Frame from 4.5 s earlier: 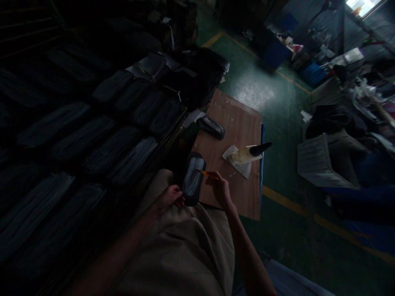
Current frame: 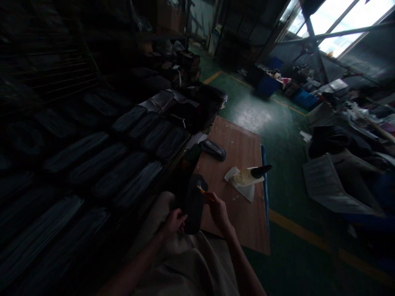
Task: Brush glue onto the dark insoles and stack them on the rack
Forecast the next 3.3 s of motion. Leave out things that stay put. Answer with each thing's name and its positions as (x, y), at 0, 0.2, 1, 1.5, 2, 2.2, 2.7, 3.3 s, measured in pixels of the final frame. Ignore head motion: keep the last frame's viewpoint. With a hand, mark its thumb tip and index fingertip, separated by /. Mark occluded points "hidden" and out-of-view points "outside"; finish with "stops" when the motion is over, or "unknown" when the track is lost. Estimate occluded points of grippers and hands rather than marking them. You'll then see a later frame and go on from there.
orange-handled glue brush: (206, 194) (207, 187) (202, 225) (206, 195) (201, 192) (200, 203) (198, 216) (210, 218)
right hand: (208, 199)/(204, 195) (208, 192)/(205, 189) (204, 233)/(199, 228) (209, 199)/(205, 195) (202, 198)/(198, 195) (204, 204)/(199, 204) (200, 222)/(196, 218) (215, 220)/(210, 218)

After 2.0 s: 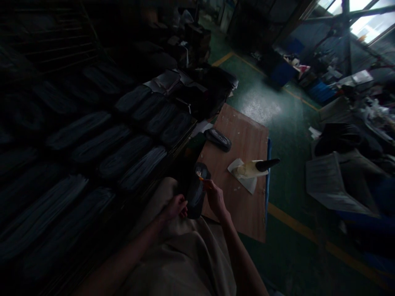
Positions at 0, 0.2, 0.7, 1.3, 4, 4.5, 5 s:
orange-handled glue brush: (205, 181) (203, 191) (201, 203) (213, 206) hidden hidden (221, 199)
dark insole: (197, 191) (198, 191) (198, 190) (198, 191) hidden hidden outside
right hand: (206, 187)/(201, 183) (208, 193)/(202, 192) (203, 210)/(199, 205) (218, 209)/(213, 207) unknown

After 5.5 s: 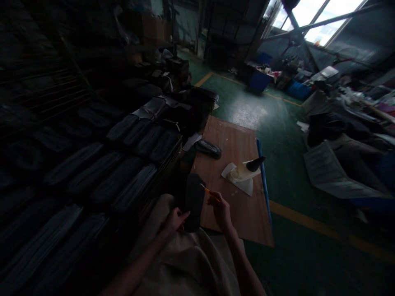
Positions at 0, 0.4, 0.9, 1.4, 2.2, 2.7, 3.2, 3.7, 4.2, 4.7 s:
orange-handled glue brush: (210, 192) (201, 182) (202, 180) (201, 209) (203, 184) (199, 192) (197, 198) (199, 219) (206, 213) (206, 184)
right hand: (213, 201)/(209, 194) (203, 188)/(198, 186) (204, 186)/(200, 183) (203, 216)/(199, 211) (204, 184)/(202, 183) (201, 191)/(199, 192) (199, 202)/(195, 199) (203, 220)/(200, 219) (211, 209)/(208, 210) (208, 188)/(204, 183)

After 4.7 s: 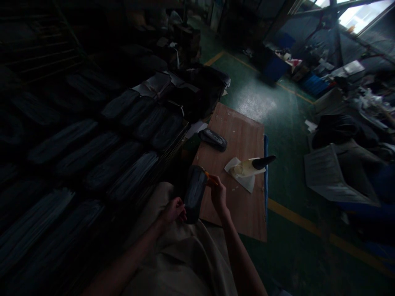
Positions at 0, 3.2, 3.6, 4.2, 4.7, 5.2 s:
orange-handled glue brush: (210, 178) (220, 204) (213, 186) (208, 186) (209, 180) (204, 189)
dark insole: (195, 195) outside hidden hidden hidden hidden
right hand: (212, 184)/(208, 178) (225, 208)/(222, 202) (215, 193)/(211, 187) (210, 190)/(206, 186) (209, 185)/(207, 180) (206, 194)/(200, 192)

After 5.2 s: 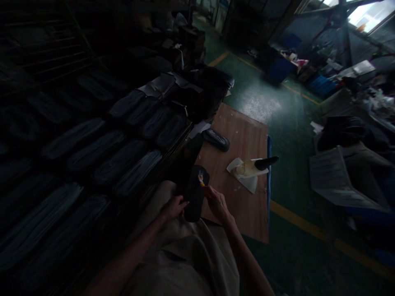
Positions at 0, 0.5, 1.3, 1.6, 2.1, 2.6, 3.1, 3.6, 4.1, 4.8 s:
orange-handled glue brush: (206, 188) (203, 181) (197, 199) (199, 209) (199, 195) (197, 219) (203, 211) (210, 207) (215, 198) (220, 203)
right hand: (208, 193)/(202, 190) (203, 187)/(197, 183) (200, 208)/(193, 204) (202, 218)/(196, 213) (200, 203)/(194, 199) (199, 228)/(196, 221) (208, 213)/(204, 210) (216, 210)/(213, 208) (217, 202)/(215, 198) (220, 211)/(218, 204)

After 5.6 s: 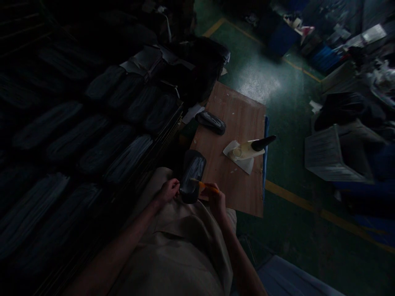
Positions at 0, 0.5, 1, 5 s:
orange-handled glue brush: (206, 185) (201, 198) (208, 166) (233, 189)
left hand: (182, 185)/(180, 185) (181, 185)/(180, 185) (182, 184)/(180, 185) (61, 265)/(52, 277)
right hand: (207, 190)/(203, 186) (200, 203)/(198, 197) (209, 168)/(207, 165) (235, 193)/(233, 186)

